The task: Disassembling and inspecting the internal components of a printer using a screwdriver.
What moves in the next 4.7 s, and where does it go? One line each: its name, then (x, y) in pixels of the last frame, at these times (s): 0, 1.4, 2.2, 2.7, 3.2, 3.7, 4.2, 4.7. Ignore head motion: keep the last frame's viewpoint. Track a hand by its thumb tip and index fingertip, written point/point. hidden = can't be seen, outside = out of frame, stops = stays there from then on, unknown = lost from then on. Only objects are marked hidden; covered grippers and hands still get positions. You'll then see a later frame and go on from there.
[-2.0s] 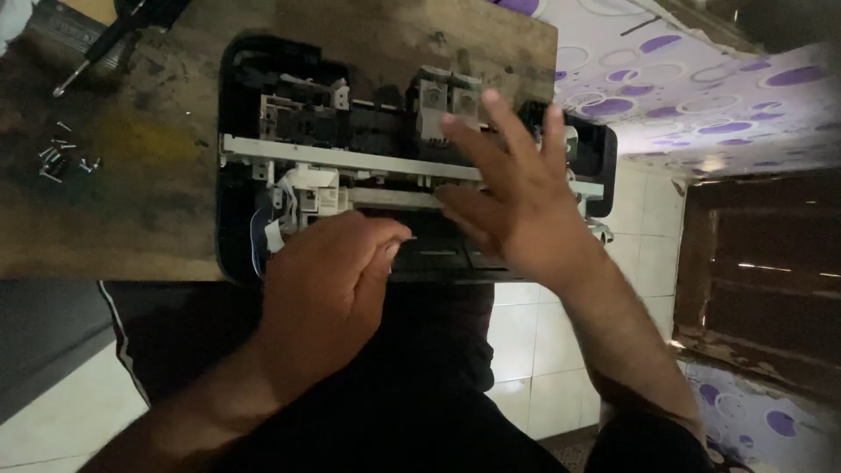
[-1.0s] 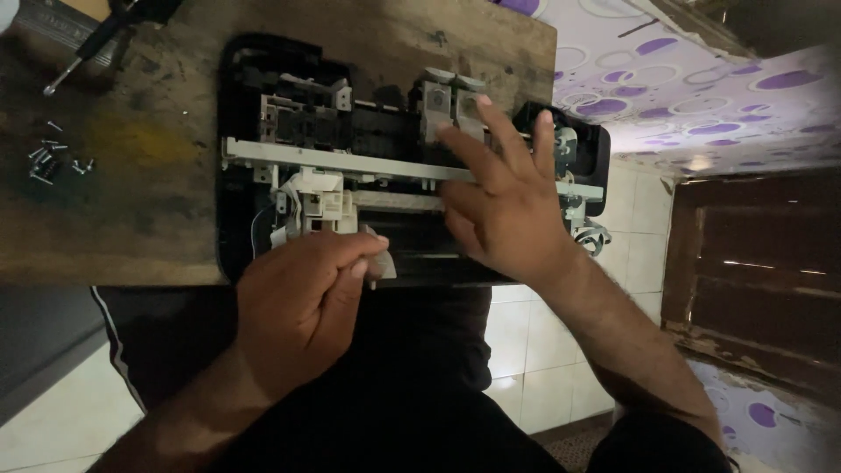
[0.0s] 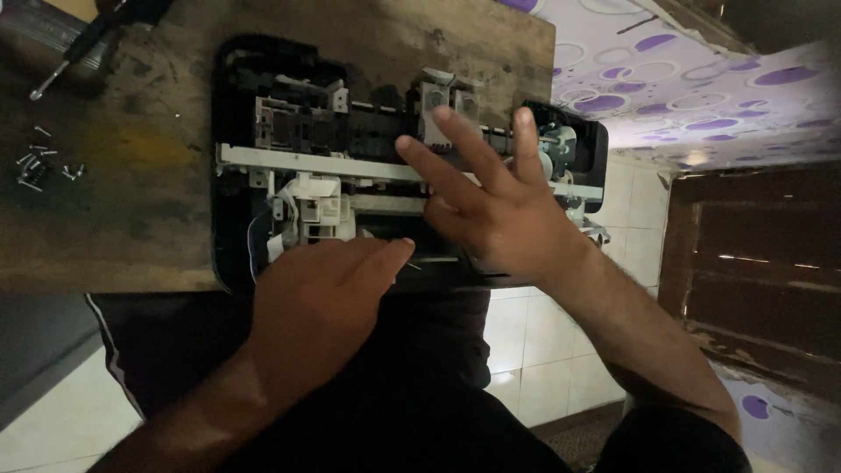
left hand: (390, 255)/(408, 246) (381, 267)/(400, 252) (378, 255)/(398, 257) (377, 253)/(391, 267) (411, 201)/(412, 222) (81, 144)/(94, 132) (95, 155)/(85, 150) (89, 134)/(70, 105)
right hand: (426, 195)/(438, 214) (424, 196)/(415, 176) (432, 196)/(448, 199) (442, 187)/(453, 194) (444, 194)/(458, 204) (450, 205)/(461, 210) (446, 197)/(459, 212) (454, 194)/(462, 211)

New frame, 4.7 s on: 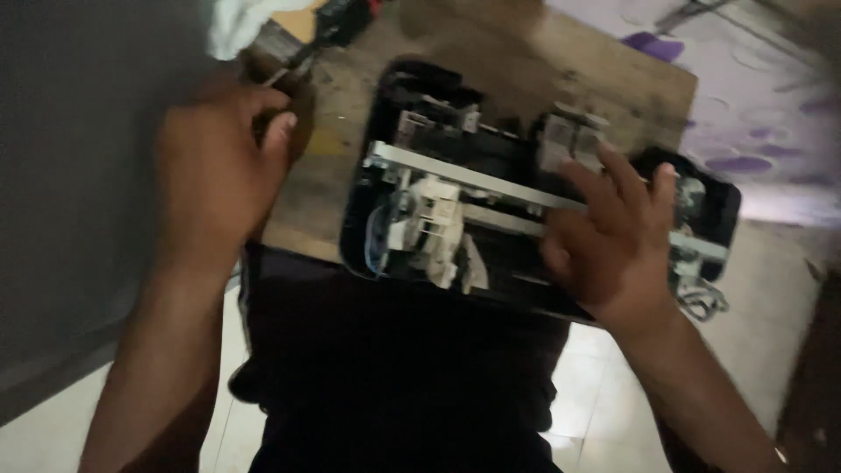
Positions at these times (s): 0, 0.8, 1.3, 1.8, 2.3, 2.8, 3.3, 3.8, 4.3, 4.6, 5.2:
left hand: (287, 118)/(281, 96) (538, 219)/(577, 170) (567, 222)/(570, 220) (537, 204)/(536, 215) (578, 207)/(562, 215) (548, 215)/(556, 219) (553, 226)/(574, 217) (554, 222)/(565, 216) (558, 225)/(594, 215) (548, 222)/(585, 214) (450, 248)/(459, 261)
right hand: (558, 217)/(564, 235) (559, 224)/(565, 242) (745, 273)/(743, 273) (713, 289)/(716, 285) (604, 332)/(628, 266) (666, 280)/(672, 264) (644, 262)/(652, 268) (639, 266)/(651, 269) (644, 278)/(647, 258) (650, 288)/(653, 256) (649, 268)/(651, 255)

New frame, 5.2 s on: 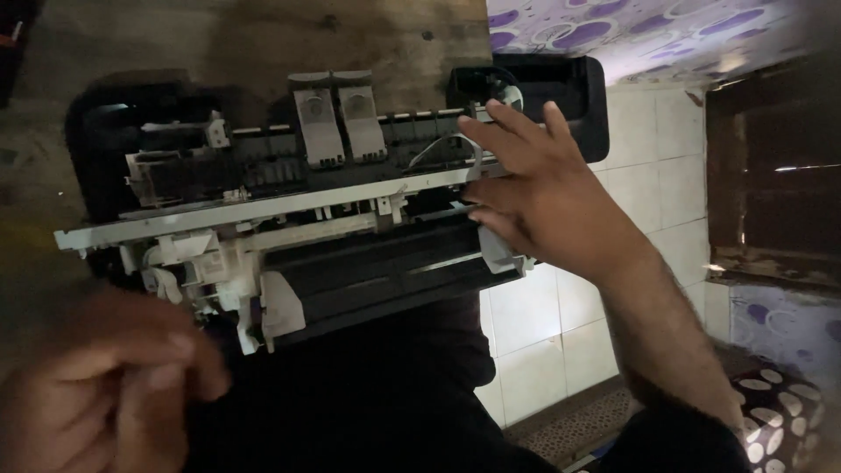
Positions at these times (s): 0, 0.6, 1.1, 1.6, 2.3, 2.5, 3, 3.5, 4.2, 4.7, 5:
opened printer chassis: (313, 206) (313, 206) (313, 206) (313, 206) (313, 206) (313, 206) (313, 206) (313, 206) (313, 206) (335, 212) (395, 219)
small metal spring: hidden hidden hidden hidden hidden (277, 424) outside hidden hidden hidden hidden
left hand: (163, 345)/(189, 351) (181, 357)/(211, 338) (220, 361)/(252, 343) (223, 393)/(239, 345) (324, 425)/(302, 440) (241, 430)/(263, 449) outside outside (163, 376)/(112, 388) (158, 346)/(144, 349) (268, 368)/(248, 389)
right hand: (470, 218)/(469, 202) (459, 208)/(477, 210) (453, 206)/(472, 211) (476, 209)/(484, 213) outside/(336, 453) (336, 463)/(325, 443) (412, 360)/(412, 350) (400, 349)/(408, 331) (420, 341)/(431, 326) (455, 385)/(460, 362) (480, 352)/(496, 322)

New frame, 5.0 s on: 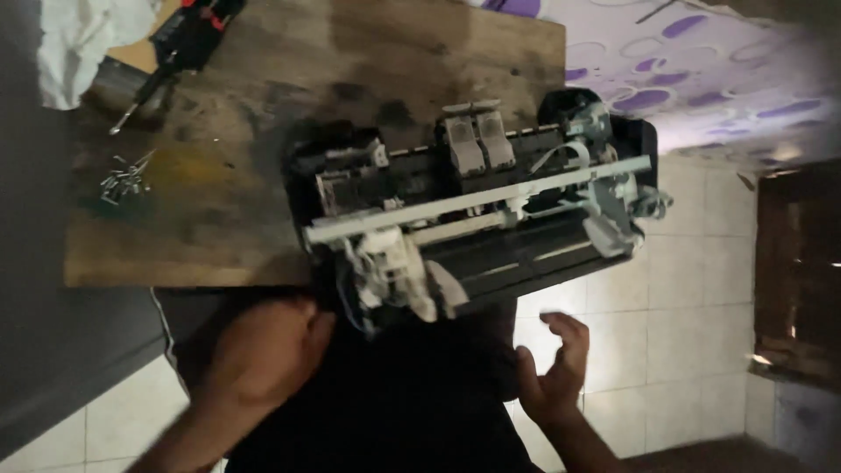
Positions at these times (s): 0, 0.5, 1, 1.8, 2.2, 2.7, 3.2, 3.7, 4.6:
opened printer chassis: (470, 208) (498, 214) (533, 226) (524, 229) (541, 228) (512, 201) (436, 162) (452, 164) (457, 169)
left hand: (332, 321)/(309, 339) (328, 177)/(323, 142) (398, 273)/(367, 272) (456, 210)/(460, 207) (428, 119)/(417, 80) (354, 169)/(343, 157) (263, 234)/(254, 221) (266, 237)/(259, 226) (268, 237)/(264, 222)
right hand: (526, 346)/(545, 321) (520, 307)/(575, 271) (645, 269)/(606, 223) (691, 200)/(611, 197) (748, 310)/(688, 271) (745, 298)/(686, 250) (707, 156)/(638, 112) (547, 283)/(561, 255) (336, 280)/(369, 204)

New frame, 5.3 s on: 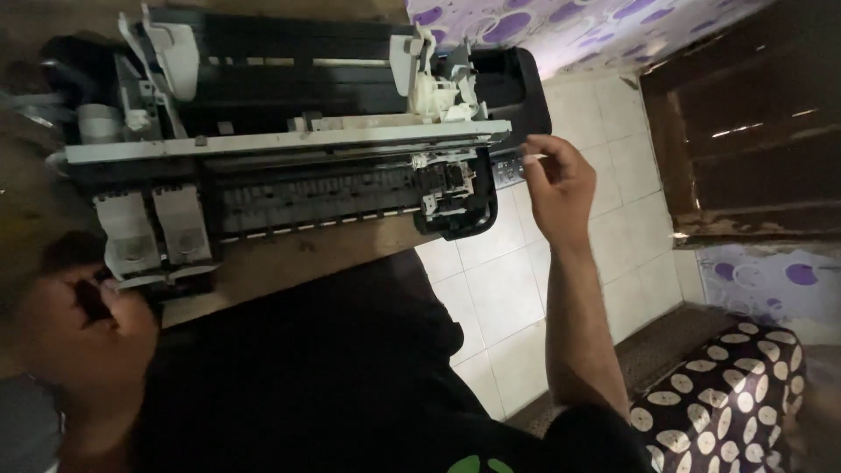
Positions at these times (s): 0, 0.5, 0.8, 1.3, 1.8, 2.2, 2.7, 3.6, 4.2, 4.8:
opened printer chassis: (282, 147) (282, 147) (282, 147) (282, 147) (282, 147) (282, 147) (282, 147) (282, 147) (293, 160) (259, 135)
left hand: (97, 287)/(96, 276) (94, 284)/(87, 288) (87, 274)/(75, 250) (74, 242)/(78, 208) (123, 242)/(120, 209) (88, 191)/(85, 181) (80, 194)/(80, 194) (52, 291)/(58, 265) (88, 290)/(101, 263) (54, 309)/(84, 298)
right hand: (528, 154)/(527, 143) (504, 146)/(502, 146) (500, 147)/(502, 150) (503, 147)/(503, 147) (506, 145)/(503, 145) (511, 151)/(507, 149) (510, 151)/(507, 154) (448, 269)/(446, 273) (443, 237)/(500, 197) (447, 195)/(486, 104)

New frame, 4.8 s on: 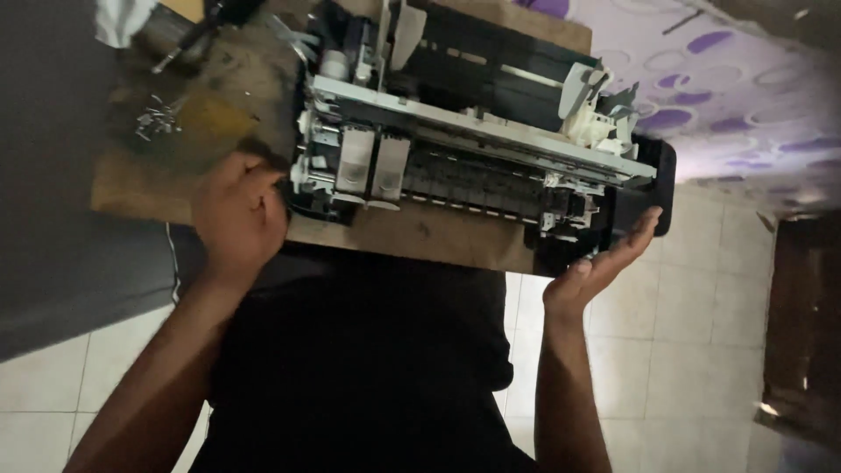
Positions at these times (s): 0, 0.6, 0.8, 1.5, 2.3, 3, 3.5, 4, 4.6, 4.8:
black and red screwdriver: (226, 13) (226, 13) (226, 13) outside outside (530, 347) (550, 329) (514, 342) (503, 276) (497, 276)
left hand: (263, 171)/(280, 177) (253, 176)/(274, 180) (217, 138)/(245, 135) (281, 8)/outside outside/(191, 7) (457, 307)/(517, 308) (447, 251)/(474, 252) (433, 221)/(503, 192) (437, 138)/(443, 118) (438, 135)/(440, 121)
right hand: (583, 266)/(657, 214) (581, 282)/(655, 216) (575, 277)/(654, 218) (598, 272)/(664, 219) (603, 278)/(675, 246) (483, 333)/(457, 300) (509, 343)/(479, 271) (479, 313)/(437, 284) (475, 238)/(451, 219) (471, 239)/(446, 218)

